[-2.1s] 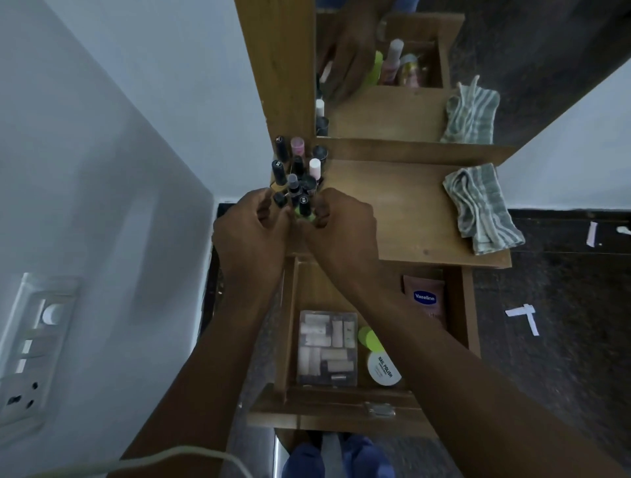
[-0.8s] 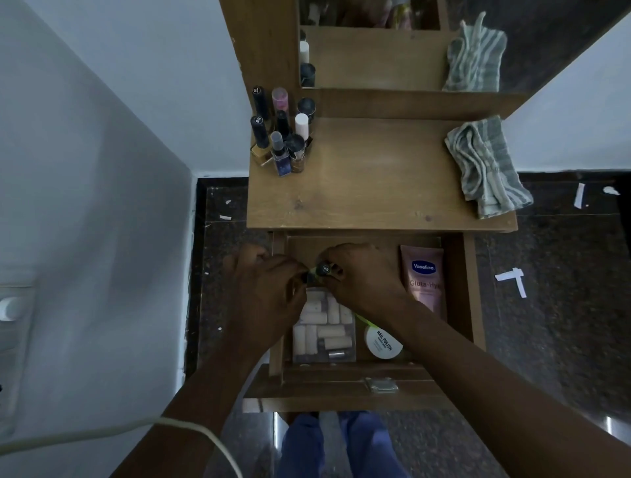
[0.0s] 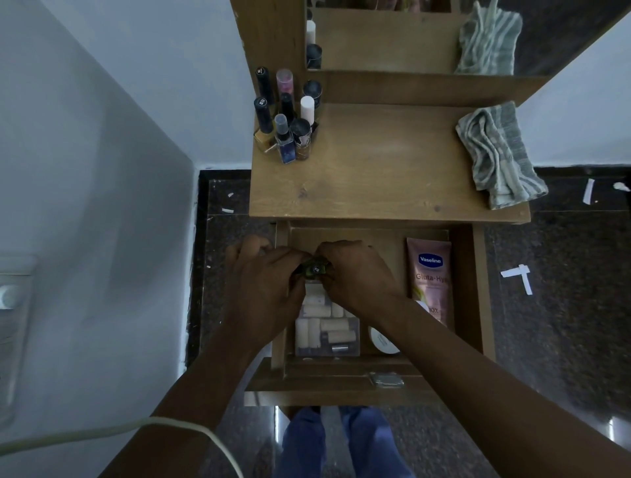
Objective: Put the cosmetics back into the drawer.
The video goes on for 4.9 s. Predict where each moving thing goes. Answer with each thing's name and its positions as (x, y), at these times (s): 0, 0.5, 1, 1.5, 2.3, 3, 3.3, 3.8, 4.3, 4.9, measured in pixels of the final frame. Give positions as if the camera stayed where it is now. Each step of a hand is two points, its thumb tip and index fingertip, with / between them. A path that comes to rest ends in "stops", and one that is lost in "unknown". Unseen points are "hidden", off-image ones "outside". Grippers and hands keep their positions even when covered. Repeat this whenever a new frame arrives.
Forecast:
blue nail polish with grey cap: (284, 139) (284, 139) (289, 136) (319, 207) (342, 273) stops
brown nail polish with wide black cap: (302, 138) (302, 138) (305, 139) (353, 209) (359, 268) stops
yellow nail polish with black cap: (264, 125) (264, 125) (264, 125) (264, 125) (264, 125) (264, 125) (264, 125) (269, 124) (302, 207) (306, 250)
dark nail polish with white cap: (308, 113) (308, 113) (308, 113) (308, 113) (308, 113) (308, 113) (308, 113) (311, 117) (337, 202) (327, 251)
left hand: (297, 277)/(308, 263) (285, 164)/(270, 149) (287, 138)/(275, 117) (321, 212)/(312, 187) (339, 280)/(338, 270) (327, 239)/(321, 231) (262, 130)/(239, 106) (272, 117)/(262, 100) (293, 208)/(292, 190) (296, 254)/(300, 235)
right hand: (326, 274)/(321, 264) (306, 168)/(320, 142) (304, 157)/(306, 126) (350, 218)/(350, 191) (360, 278)/(362, 263) (356, 226)/(358, 214) (330, 137)/(332, 114) (313, 123)/(312, 112) (339, 198)/(340, 187) (333, 252)/(326, 250)

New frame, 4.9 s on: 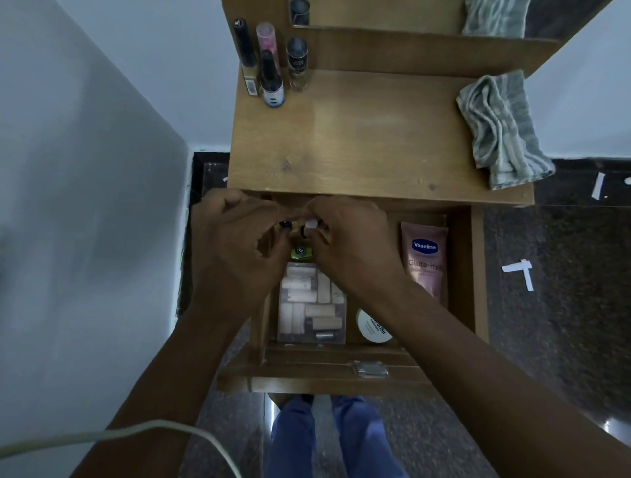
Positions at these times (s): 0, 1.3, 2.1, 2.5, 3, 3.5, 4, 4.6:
black bottle with white label: (271, 80) (266, 64) (303, 150) (321, 217) (324, 235) (318, 241) (329, 238) (323, 230)
clear bottle with round black cap: (298, 61) (297, 55) (337, 137) (355, 199) (349, 231) (343, 236) stops
left hand: (278, 231)/(282, 210) (273, 58)/(253, 32) (303, 143)/(296, 133) (322, 214)/(320, 200) (326, 232)/(327, 221) (323, 233)/(326, 227) (316, 229)/(321, 221) (244, 17)/outside
right hand: (318, 231)/(311, 228) (297, 69)/(303, 33) (333, 138)/(335, 119) (357, 204)/(359, 178) (347, 236)/(348, 225) (343, 240)/(344, 232) (343, 234)/(346, 228) (276, 32)/(278, 6)

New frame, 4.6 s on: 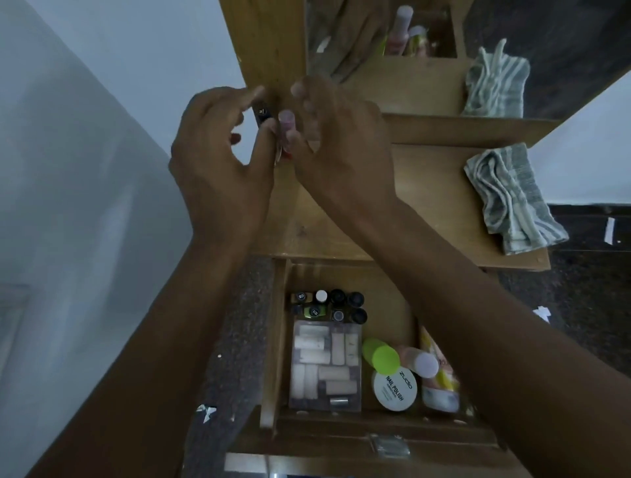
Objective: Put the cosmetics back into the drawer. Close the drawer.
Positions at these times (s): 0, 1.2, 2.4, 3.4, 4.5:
concealer tube with black cap: (266, 120) (357, 271) (323, 281) hidden (328, 294)
pink lip balm tube: (287, 126) (398, 280) hidden (355, 289) (355, 289)
left hand: (270, 113)/(252, 87) (359, 279)/(362, 261) (320, 283)/(333, 269) (334, 284)/(346, 259) (338, 450)/(362, 455)
right hand: (296, 120)/(298, 100) (400, 288)/(399, 277) (359, 297)/(343, 278) (382, 281)/(376, 265) (483, 469)/(433, 470)

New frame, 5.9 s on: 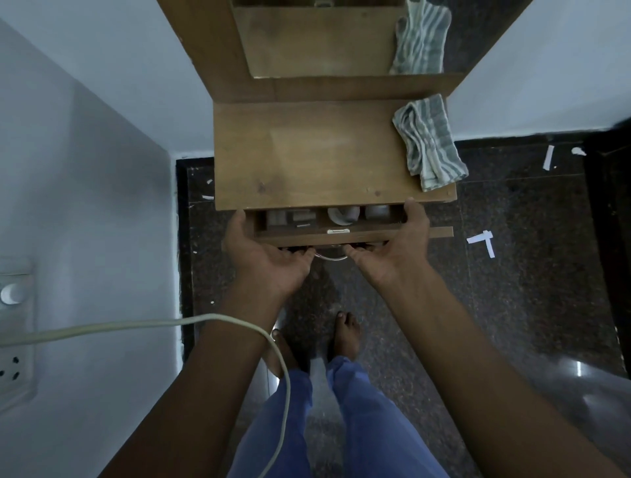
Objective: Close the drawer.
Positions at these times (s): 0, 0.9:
left hand: (252, 208)/(286, 207) (238, 168)/(266, 166)
right hand: (402, 195)/(373, 203) (399, 154)/(372, 168)

